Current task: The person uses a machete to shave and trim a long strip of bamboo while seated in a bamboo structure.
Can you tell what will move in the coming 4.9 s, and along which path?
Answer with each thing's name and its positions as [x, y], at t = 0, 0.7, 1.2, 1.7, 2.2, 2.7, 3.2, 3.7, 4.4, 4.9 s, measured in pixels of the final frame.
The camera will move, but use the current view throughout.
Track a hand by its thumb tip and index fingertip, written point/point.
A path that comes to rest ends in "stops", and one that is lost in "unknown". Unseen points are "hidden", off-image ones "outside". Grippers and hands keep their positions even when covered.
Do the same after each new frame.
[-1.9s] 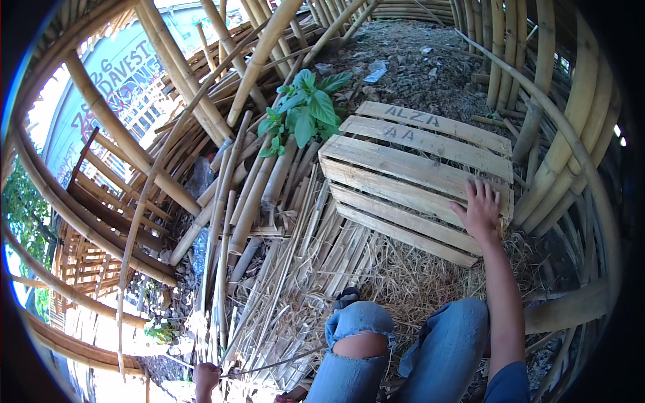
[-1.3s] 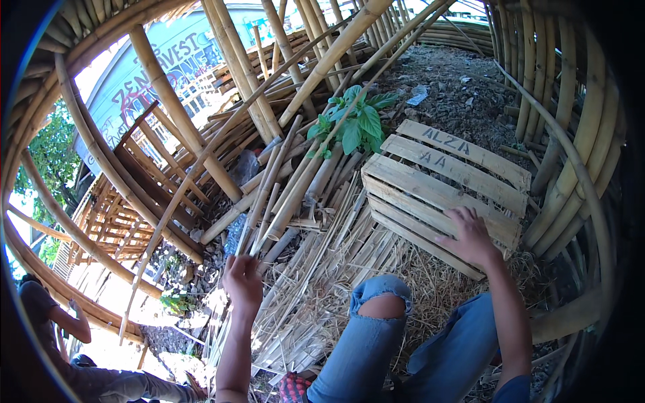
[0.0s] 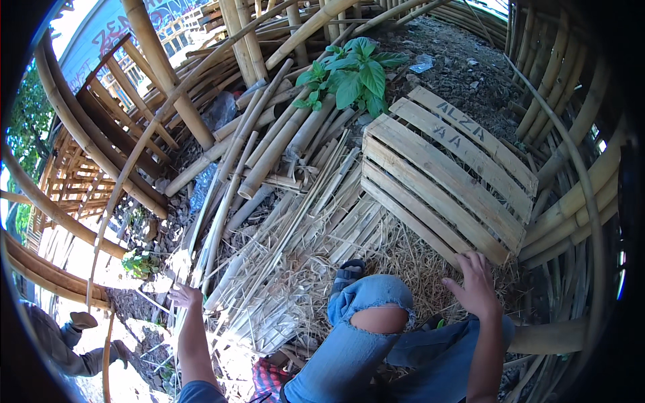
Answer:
left hand: [187, 290]/[176, 285] [288, 249]/[284, 240] [298, 243]/[299, 238] [281, 237]/[279, 238] [260, 243]/[253, 238] [312, 267]/[310, 260] [307, 270]/[303, 260] [315, 276]/[306, 264] [317, 281]/[309, 277] [308, 279]/[303, 274]
right hand: [446, 281]/[458, 255] [455, 288]/[467, 261] [456, 293]/[469, 266] [453, 292]/[467, 267] [455, 295]/[468, 269] [455, 297]/[468, 270] [455, 298]/[469, 271] [455, 298]/[469, 272] [459, 291]/[473, 264] [492, 237]/[507, 209]

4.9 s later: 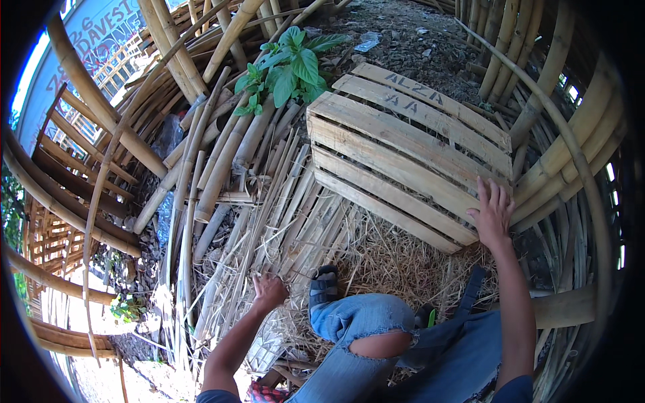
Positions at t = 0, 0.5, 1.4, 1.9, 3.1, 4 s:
long flat bamboo strip: hidden hidden hidden hidden [259, 301] [248, 321]
left hand: [285, 292]/[280, 287] [260, 290]/[256, 286] [240, 309]/[231, 295] [276, 293]/[270, 282] [243, 337]/[238, 340] [216, 362]/[232, 377]
right hand: [471, 213]/[483, 180] [470, 178]/[488, 148] [479, 166]/[490, 137] [484, 166]/[493, 137] [479, 165]/[491, 137] [483, 174]/[497, 148]

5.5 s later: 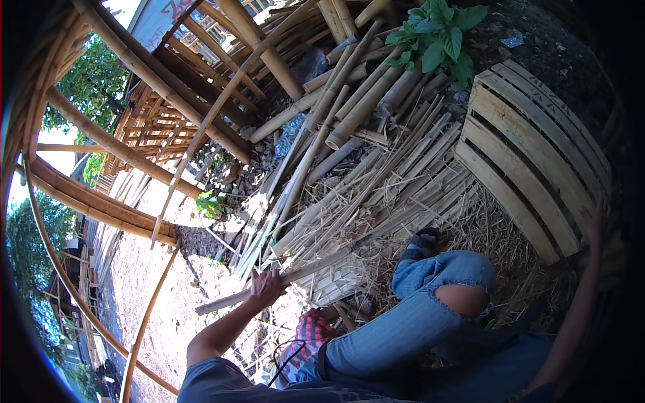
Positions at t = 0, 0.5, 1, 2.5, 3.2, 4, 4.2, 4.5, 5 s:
long flat bamboo strip: [328, 262] [324, 251] [314, 244] [578, 114] [610, 120] [566, 111] [555, 101] [547, 100] [549, 96]
black smartphone: hidden hidden hidden hidden [496, 349] [496, 349] [496, 349] [505, 341] outside
left hand: [290, 285]/[275, 276] [278, 271]/[277, 263] [278, 263]/[271, 262] [425, 169]/[412, 161] [592, 150]/[588, 140] [573, 117]/[565, 109] [561, 102]/[554, 90] [555, 96]/[546, 84] [558, 92]/[546, 79]

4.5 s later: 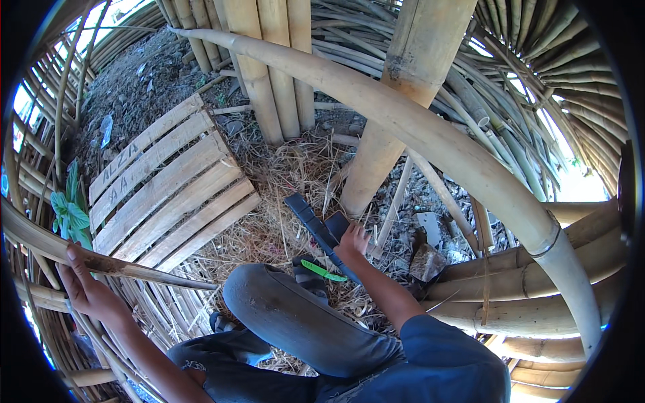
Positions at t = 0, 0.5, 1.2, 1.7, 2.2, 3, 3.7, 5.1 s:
long flat bamboo strip: [76, 255] [73, 251] [73, 268] [75, 263] [70, 261] [68, 256] [72, 253] [74, 257]
black machete sheath: [312, 225] [312, 225] [312, 225] [312, 225] [313, 228] [322, 227] [322, 191] [311, 220]
black smartphone: [339, 228] [413, 241] [394, 244] [394, 253] stops
left hand: [69, 254]/[69, 243] [66, 251]/[66, 241] [66, 267]/[68, 257] [74, 266]/[74, 255] [74, 264]/[74, 252] [79, 263]/[84, 255] stops
right hand: [338, 246]/[354, 224] [394, 248]/[422, 249] [383, 258]/[400, 251] [338, 268]/[351, 262] [341, 262]/[353, 259] [351, 267]/[354, 260] [349, 255]/[361, 239] [356, 273]/[365, 244]

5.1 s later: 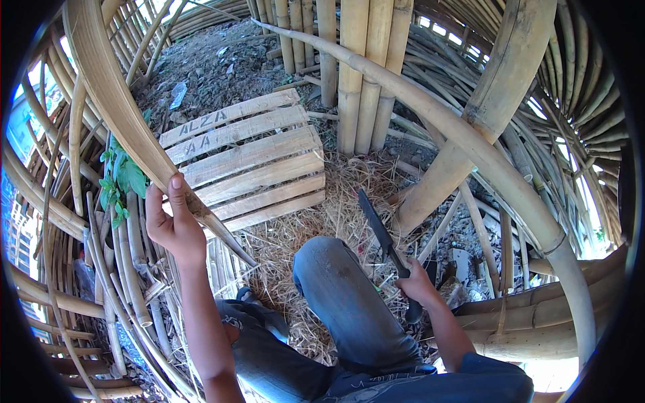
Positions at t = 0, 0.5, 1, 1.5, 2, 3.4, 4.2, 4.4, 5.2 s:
long flat bamboo strip: [163, 173] [162, 175] [166, 169] [167, 126] [183, 124] [183, 124] [186, 122] [187, 125] [74, 152]
black-handled machete: [394, 257] [403, 260] [423, 252] [405, 157] outside outside hidden hidden hidden
black machete sheath: [376, 222] [377, 223] [348, 200] stops
left hand: [174, 179]/[178, 177] [172, 181]/[175, 178] [175, 178]/[175, 174] [189, 182]/[190, 177] [200, 177]/[199, 173] [198, 178]/[199, 173] [204, 175]/[199, 169] [200, 175]/[203, 172] [193, 121]/[150, 98]
right hand: [396, 280]/[409, 259] [408, 281]/[419, 258] [426, 283]/[442, 257] [408, 244]/[415, 227] outside outside outside outside unknown

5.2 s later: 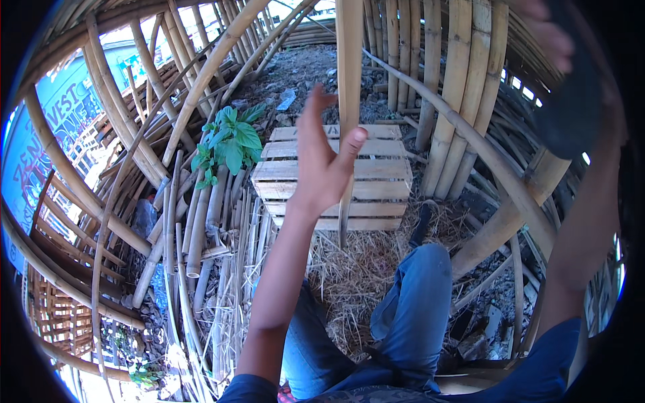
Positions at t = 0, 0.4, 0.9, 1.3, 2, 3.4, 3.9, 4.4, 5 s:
long flat bamboo strip: [349, 111] [338, 124] [339, 122] [347, 80] [332, 77] [326, 137] [328, 126] [328, 135] [335, 133]
black-handled machete: [564, 91] outside outside hidden hidden [425, 41] [437, 28] [532, 74] [384, 14]
left hand: [352, 125]/[315, 99] [349, 157]/[338, 148] [342, 158]/[344, 160] [359, 119]/[327, 87] [331, 115]/[314, 93] [292, 129]/[261, 122] [335, 134]/[336, 134] [251, 84]/[233, 72] [339, 150]/[331, 140]
right hand: outside [421, 18]/[442, 31] [441, 9]/[455, 25] outside unknown

